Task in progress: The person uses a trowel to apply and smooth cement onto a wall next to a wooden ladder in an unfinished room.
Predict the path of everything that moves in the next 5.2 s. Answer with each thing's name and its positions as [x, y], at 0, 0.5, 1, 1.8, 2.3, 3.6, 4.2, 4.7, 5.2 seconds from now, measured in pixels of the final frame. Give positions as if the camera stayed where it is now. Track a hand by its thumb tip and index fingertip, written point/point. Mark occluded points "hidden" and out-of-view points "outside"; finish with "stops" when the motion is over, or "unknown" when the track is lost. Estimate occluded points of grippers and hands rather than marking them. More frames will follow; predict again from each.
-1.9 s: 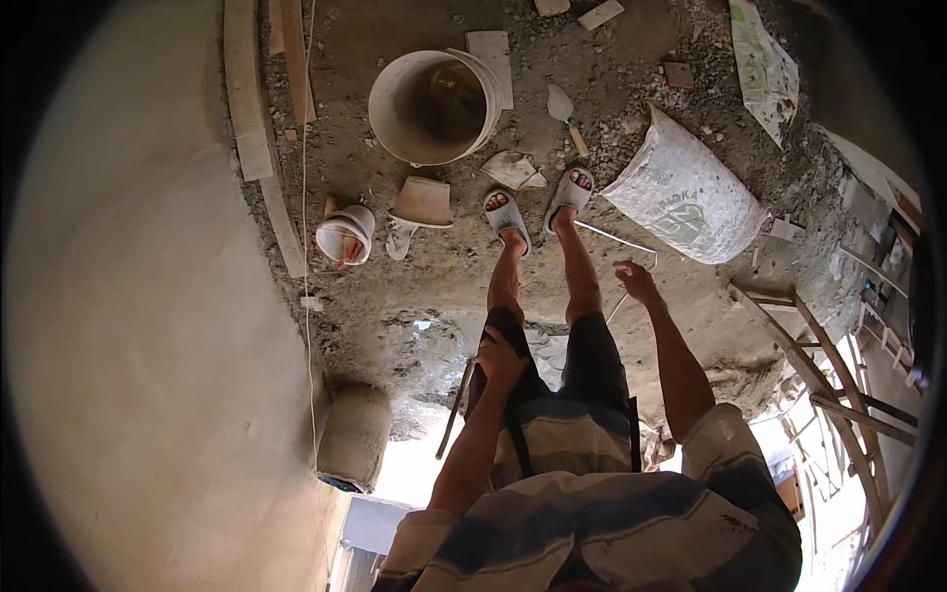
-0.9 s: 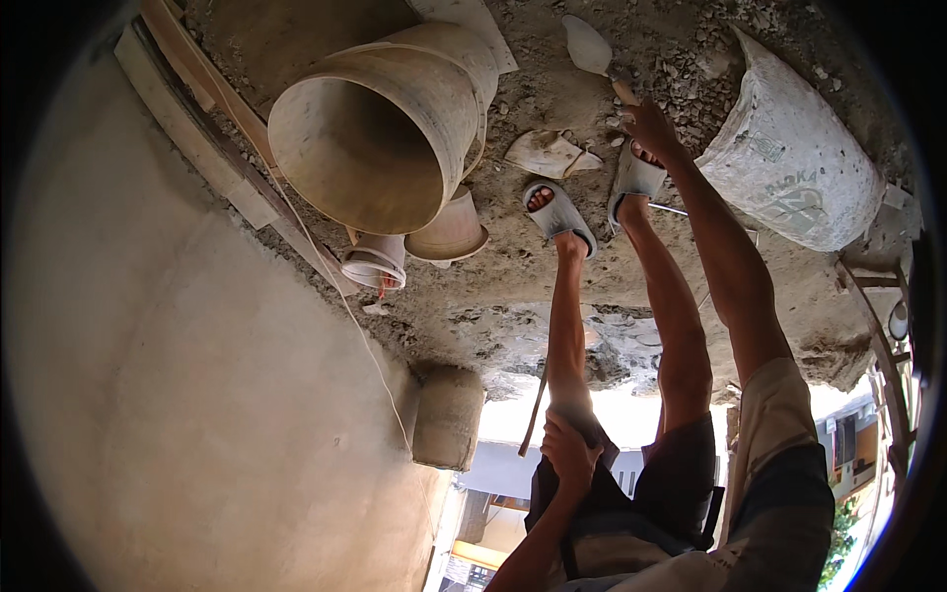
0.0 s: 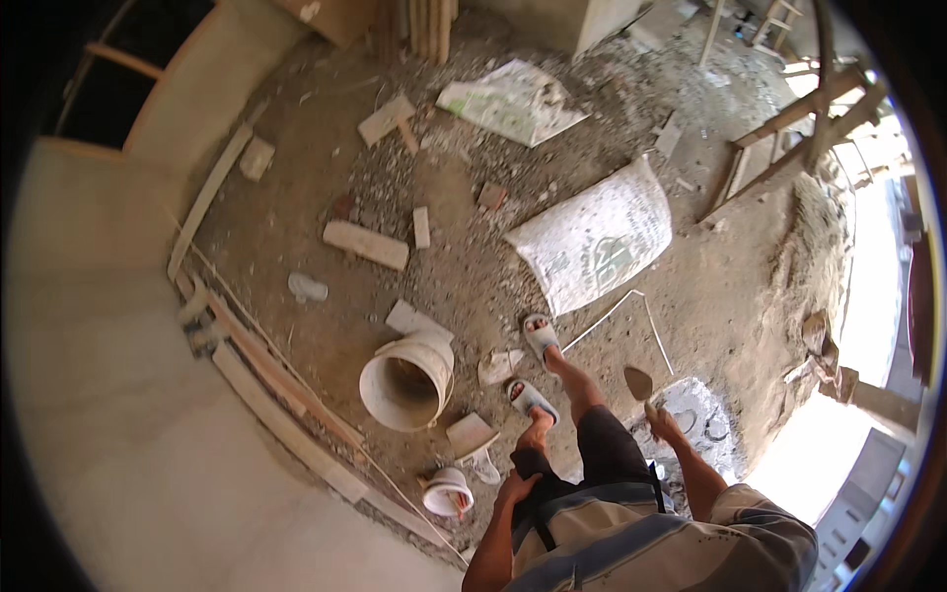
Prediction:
pointed trowel with wooden handle: [642, 391] [687, 521] [779, 428] [835, 331] [853, 280] hidden [798, 34] outside outside
left hand: [542, 475]/[515, 468] [487, 439]/[479, 439] [671, 330]/[658, 317] [798, 224]/[797, 218] [860, 116]/[866, 114] [821, 113]/[821, 111] [776, 51]/[770, 51] [729, 3]/[724, 6] [731, 2]/outside
right hand: [644, 413]/[650, 421] [635, 500]/[635, 503] [729, 443]/[729, 442] [784, 338]/[782, 340] [824, 312]/[822, 316] [835, 135]/[837, 143] [805, 71]/[803, 70] [767, 18]/[763, 17] [736, 5]/[734, 4]

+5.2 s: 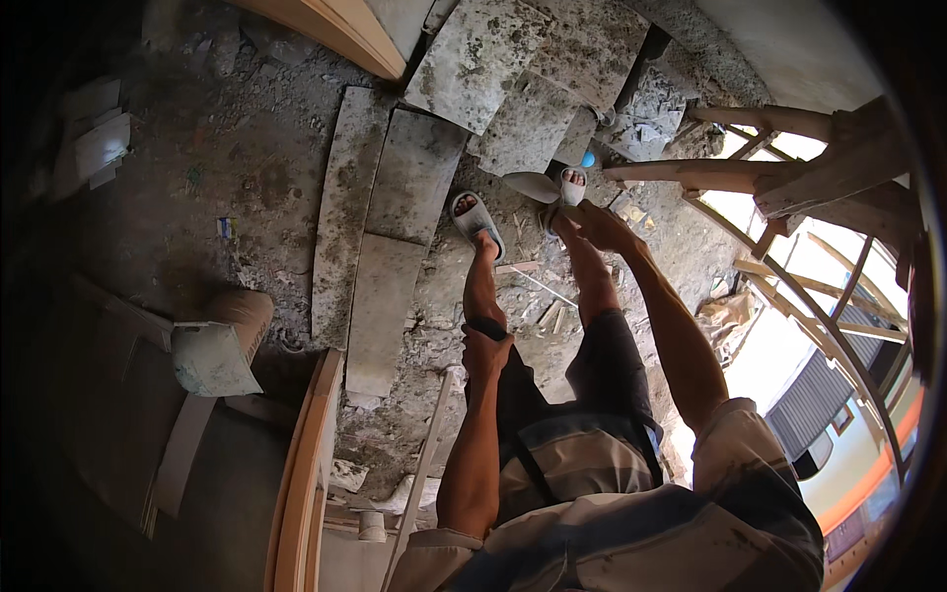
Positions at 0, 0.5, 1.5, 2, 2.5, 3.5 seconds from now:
pointed trowel with wooden handle: [542, 191] [532, 71] [570, 103] [544, 156] [563, 185] [611, 56]
left hand: [513, 335]/[465, 331] [522, 318]/[481, 318] [516, 307]/[478, 311] stops
right hand: [574, 231]/[573, 209] [547, 112]/[548, 96] [589, 141]/[590, 126] [579, 170]/[571, 157] [576, 195]/[562, 187] [609, 83]/[619, 82]

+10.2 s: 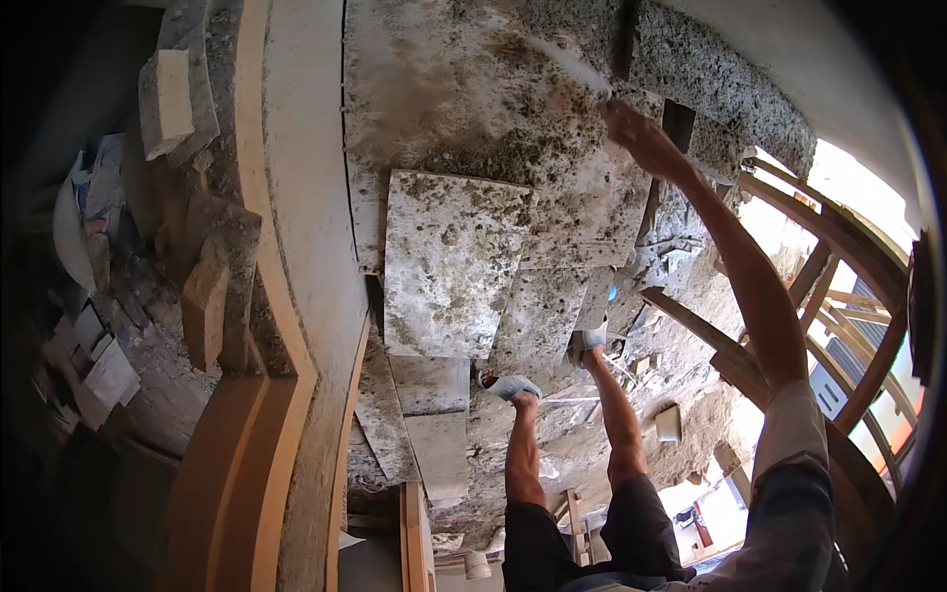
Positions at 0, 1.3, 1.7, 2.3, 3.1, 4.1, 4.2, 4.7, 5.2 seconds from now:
pointed trowel with wooden handle: [582, 74] hidden [471, 40] [548, 160] [623, 189] hidden hidden hidden [500, 158]
mortar-spattered white square tile: [450, 266] [450, 266] [450, 266] [450, 266] [462, 283] [507, 465] [513, 468] [535, 464] [534, 462]
right hand: [608, 134]/[600, 108] [487, 1]/outside [520, 94]/[502, 69] [584, 205]/[575, 179] [634, 232]/[641, 215] [607, 154]/[607, 136] [594, 124]/[597, 108] [511, 128]/[489, 97] [557, 139]/[531, 121]

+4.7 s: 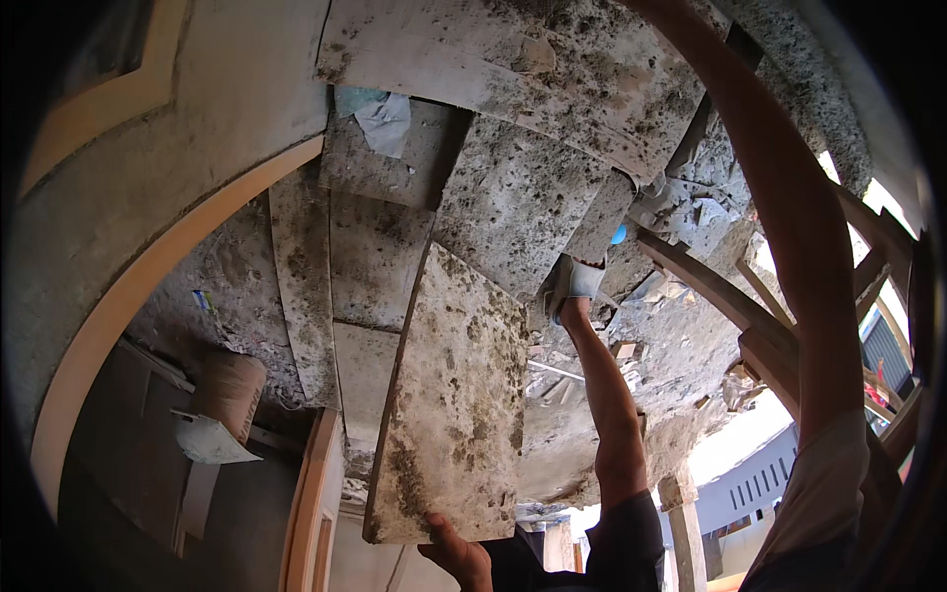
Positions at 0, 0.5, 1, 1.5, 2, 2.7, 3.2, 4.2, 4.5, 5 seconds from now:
pointed trowel with wooden handle: hidden outside [582, 43] [567, 195] [642, 79] [593, 234] [617, 210] [645, 166] [713, 85] outside
mortar-spattered white square tile: [456, 397] [461, 401] [449, 402] [451, 401] [469, 397] [470, 411] [481, 430] [491, 425] [501, 414] [483, 400]
left hand: [434, 520]/[415, 497] [457, 509]/[437, 496] [444, 507]/[424, 494] [429, 507]/[414, 489] [432, 498]/[418, 481] [425, 507]/[401, 487] [427, 506]/[398, 490] [434, 506]/[406, 485] [437, 499]/[412, 481] [445, 489]/[432, 472]
right hand: outside outside [645, 55]/[630, 36] [625, 201]/[607, 192] [662, 103]/[661, 88] [630, 267]/[631, 252] [644, 253]/[647, 240] [665, 211]/[670, 199] [709, 142]/[715, 139] [707, 22]/[713, 18]

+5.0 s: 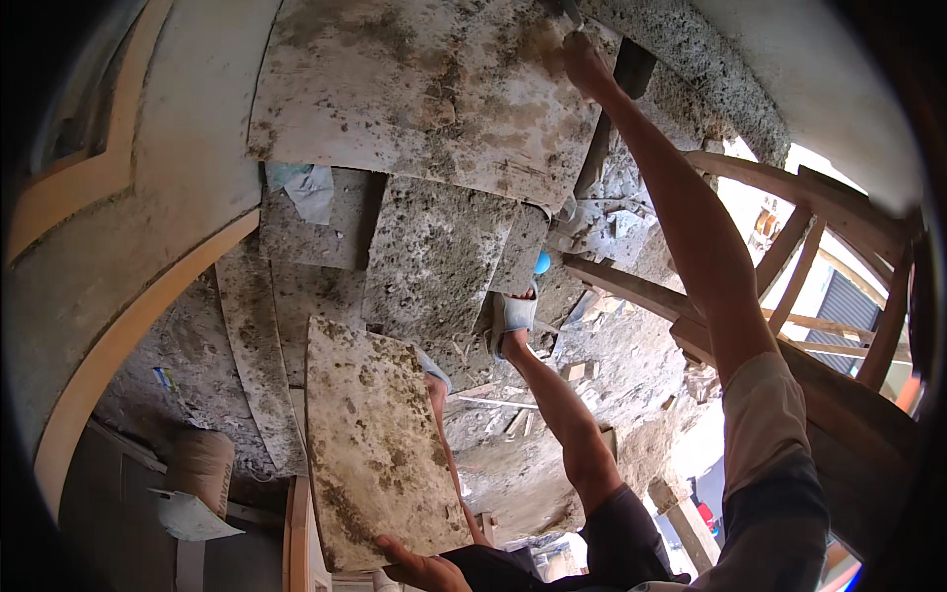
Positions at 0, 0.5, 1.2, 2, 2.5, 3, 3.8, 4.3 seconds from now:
pointed trowel with wooden handle: [571, 15] [507, 42] [414, 193] [487, 219] [477, 254] [461, 278] [442, 322] [439, 328]
mortar-spattered white square tile: [376, 444] [373, 453] [372, 463] stops
left hand: [382, 539]/[374, 528] [384, 544]/[367, 537] [384, 550]/[376, 540] [383, 549]/[372, 541] [376, 558]/[365, 548] [373, 557]/[369, 553] [367, 546]/[370, 543] unknown
right hand: [555, 51]/[562, 45] [512, 81]/[512, 72] [468, 198]/[458, 187] [529, 234]/[524, 226] [503, 288]/[508, 272] [483, 309]/[491, 299] [467, 335]/[467, 317] [468, 332]/[467, 319]

